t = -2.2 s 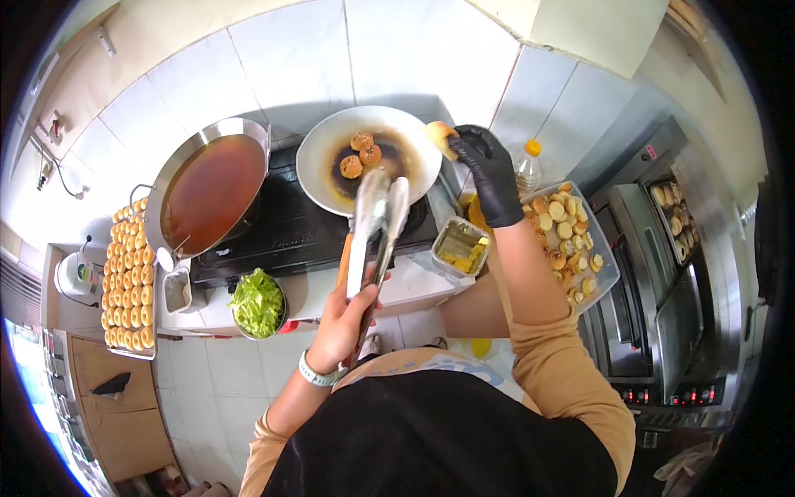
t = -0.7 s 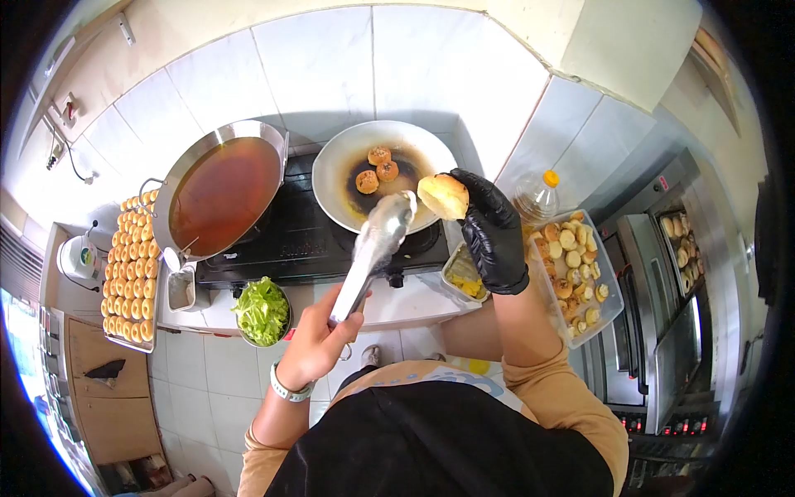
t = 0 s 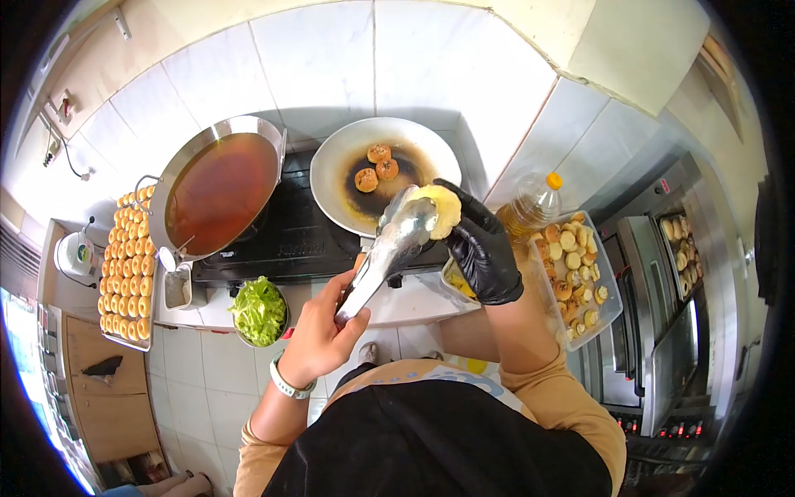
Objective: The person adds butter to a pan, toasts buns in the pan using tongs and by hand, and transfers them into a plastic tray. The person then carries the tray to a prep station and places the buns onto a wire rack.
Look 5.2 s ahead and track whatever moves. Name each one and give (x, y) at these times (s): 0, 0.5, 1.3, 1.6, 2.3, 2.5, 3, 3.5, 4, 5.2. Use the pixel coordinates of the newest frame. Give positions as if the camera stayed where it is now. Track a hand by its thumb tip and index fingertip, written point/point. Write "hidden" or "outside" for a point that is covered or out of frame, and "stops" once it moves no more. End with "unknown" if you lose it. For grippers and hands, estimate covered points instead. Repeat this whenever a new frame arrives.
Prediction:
metal tongs with red grips: (386, 255) (373, 262) (273, 260) (284, 272) (277, 285) (245, 294) (213, 312) (219, 303) (278, 278) (224, 311)
small sesame bun: (439, 211) (445, 180) (385, 171) stops
small sesame bun: hidden hidden hidden hidden (559, 246) (517, 227) (420, 199) (405, 190) (381, 197) (381, 197)
left hand: (365, 312)/(356, 278) (350, 313)/(340, 276) (278, 300)/(281, 271) (281, 287)/(284, 261) (274, 299)/(282, 273) (245, 313)/(256, 285) (217, 335)/(230, 305) (223, 326)/(238, 299) (269, 287)/(284, 261) (229, 331)/(244, 297)
right hand: (454, 216)/(442, 187) (468, 186)/(451, 164) (400, 176)/(384, 163) (592, 204)/(589, 195) (563, 260)/(571, 243) (523, 243)/(532, 216) (422, 202)/(415, 189) (399, 182)/(407, 172) (609, 232)/(614, 233) (560, 257)/(565, 250)

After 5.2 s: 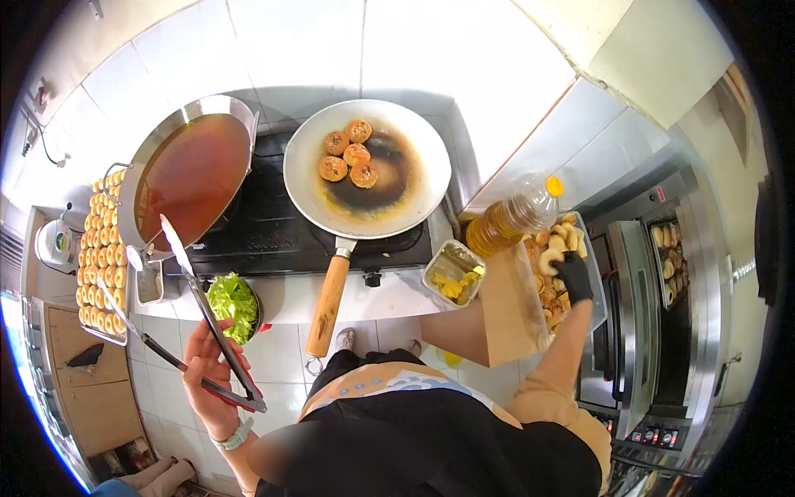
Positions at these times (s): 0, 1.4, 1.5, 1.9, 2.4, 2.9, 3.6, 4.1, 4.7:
metal tongs with red grips: (186, 333) (205, 322) (212, 312) (261, 295) (195, 313) (170, 334) (207, 322) (237, 306) (175, 329)
small sesame bun: (550, 261) (392, 147) stops
small sesame bun: hidden hidden hidden hidden (447, 191) (392, 185) (406, 156) stops
small sesame bun: hidden hidden hidden hidden hidden hidden hidden (536, 245) (396, 207)
left hand: (192, 357)/(208, 314) (205, 348)/(223, 303) (210, 340)/(228, 296) (258, 319)/(273, 275) (204, 345)/(224, 300) (175, 365)/(192, 323) (203, 347)/(222, 305) (235, 335)/(254, 292) (177, 357)/(196, 316)
right hand: (551, 264)/(556, 256) (415, 158)/(415, 155) (501, 199)/(502, 194) (534, 232)/(543, 229) (453, 206)/(459, 176) (396, 175)/(395, 175) (512, 165)/(502, 147) (535, 256)/(541, 240) (399, 207)/(389, 200)

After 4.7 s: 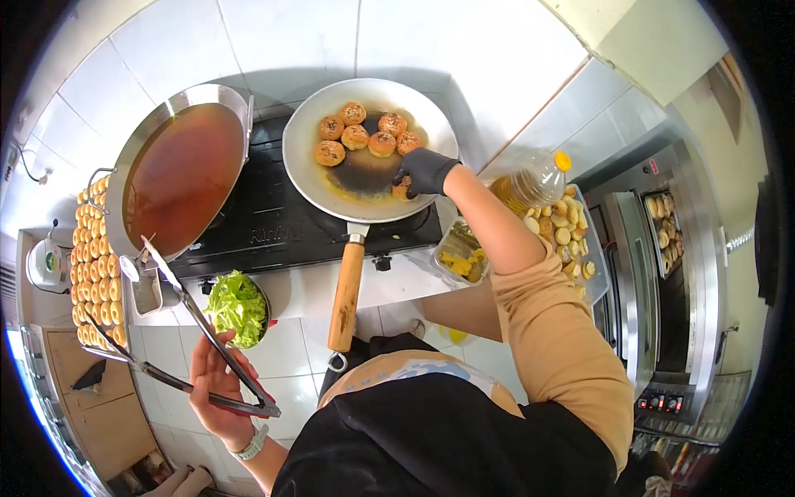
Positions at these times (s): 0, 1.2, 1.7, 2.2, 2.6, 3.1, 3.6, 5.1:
metal tongs with red grips: (186, 345) (239, 317) (181, 357) (183, 354) (226, 330) (239, 329) (176, 370) (199, 367)
small sesame bun: (402, 188) (415, 150) stops
small sesame bun: hidden (551, 223) (393, 190) (389, 164) (393, 159) stops
small sesame bun: hidden hidden hidden hidden hidden (550, 229) (373, 189) (397, 177)
left hand: (195, 377)/(207, 327) (246, 352)/(255, 296) (186, 385)/(197, 332) (190, 382)/(198, 330) (222, 349)/(234, 300) (245, 357)/(251, 303) (182, 397)/(188, 344) (208, 391)/(214, 339)
right hand: (408, 187)/(396, 180) (548, 225)/(550, 211) (398, 191)/(387, 179) (397, 158)/(383, 152) (584, 229)/(584, 225) (574, 237)/(567, 219) (378, 186)/(370, 178) (555, 235)/(551, 216)

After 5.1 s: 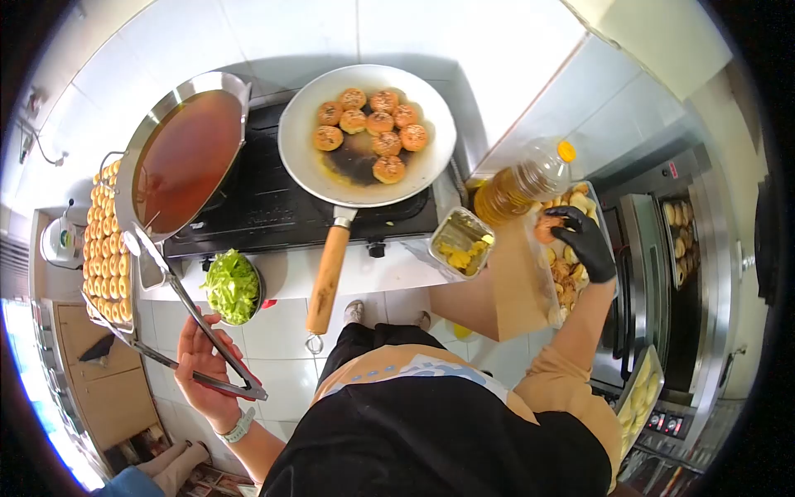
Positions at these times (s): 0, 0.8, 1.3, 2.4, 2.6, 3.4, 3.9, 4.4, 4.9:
metal tongs with red grips: (176, 333) (153, 343) (192, 304) (161, 338) (150, 356) (182, 320) (203, 306) (156, 346) (147, 365)
small sesame bun: (547, 229) (359, 178) (389, 172) stops
small sesame bun: hidden hidden hidden (337, 154) (341, 172) (358, 137) stops
small sesame bun: hidden hidden hidden hidden hidden hidden (547, 217) (345, 148) (352, 155)
left hand: (181, 354)/(195, 309) (156, 365)/(167, 322) (187, 312)/(207, 271) (158, 356)/(169, 314) (151, 371)/(160, 331) (173, 332)/(187, 291) (200, 329)/(217, 276) (156, 367)/(169, 323) (148, 382)/(158, 344)
right hand: (555, 231)/(552, 210) (355, 170)/(346, 166) (562, 231)/(558, 220) (335, 163)/(330, 146) (347, 170)/(335, 165) (606, 201)/(601, 190) (546, 219)/(550, 214) (348, 161)/(334, 140) (332, 154)/(325, 150)

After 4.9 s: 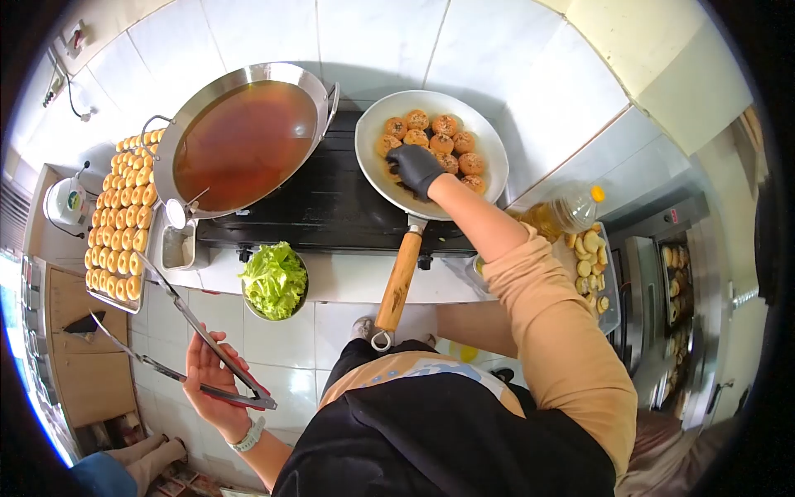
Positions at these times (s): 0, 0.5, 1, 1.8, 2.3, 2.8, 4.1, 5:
metal tongs with red grips: (186, 348) (190, 325) (202, 303) (312, 172) (586, 258) (553, 280) (527, 214) (452, 188)
small lump of yellow butter: hidden hidden hidden hidden hidden hidden (447, 149) (397, 185)
left hand: (188, 368)/(201, 326) (193, 348)/(209, 309) (203, 328)/(224, 286) (309, 182)/(353, 183) (529, 317)/(523, 292) (500, 309)/(493, 306) (471, 285)/(457, 273) (392, 310)/(397, 300)
right hand: (401, 167)/(394, 162) (442, 137)/(431, 124) (426, 178)/(419, 159) (419, 161)/(416, 132) (581, 323)/(602, 293) (565, 310)/(577, 288) (552, 274)/(572, 232) (474, 243)/(501, 197)

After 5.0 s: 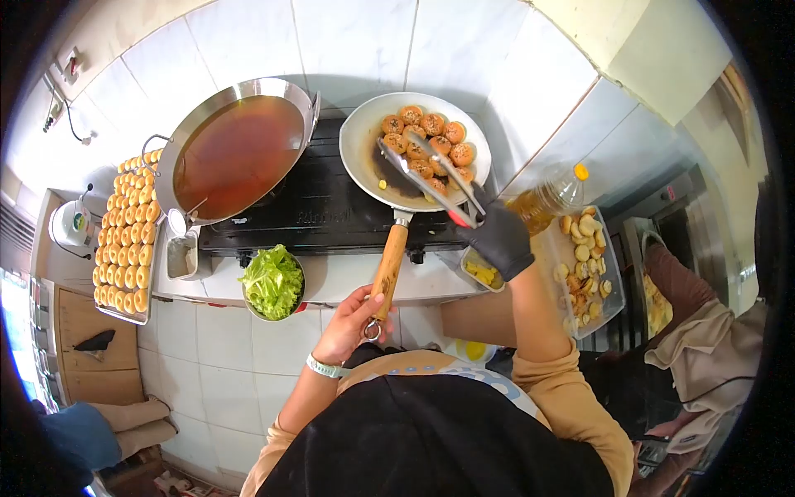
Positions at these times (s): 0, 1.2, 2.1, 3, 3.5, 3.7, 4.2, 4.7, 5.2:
metal tongs with red grips: (430, 178) (340, 225) (384, 238) (378, 240) (377, 236) (381, 234) (370, 241) (375, 241) (375, 245)
pale bun half: hidden hidden hidden hidden hidden hidden (603, 267) (593, 246) (593, 246)
left hand: (380, 297)/(386, 289) (341, 227)/(353, 246) (384, 230)/(392, 244) (374, 228)/(386, 240) (376, 224)/(383, 236) (378, 223)/(387, 234) (365, 226)/(376, 239) (371, 228)/(380, 241) (370, 233)/(382, 244)
right hand: (455, 228)/(479, 182) (592, 290)/(591, 291) (572, 269)/(575, 266) (581, 298)/(584, 289) (599, 295)/(591, 294) (585, 299)/(586, 296) (592, 274)/(593, 266) (574, 282)/(576, 278) (583, 293)/(590, 281)

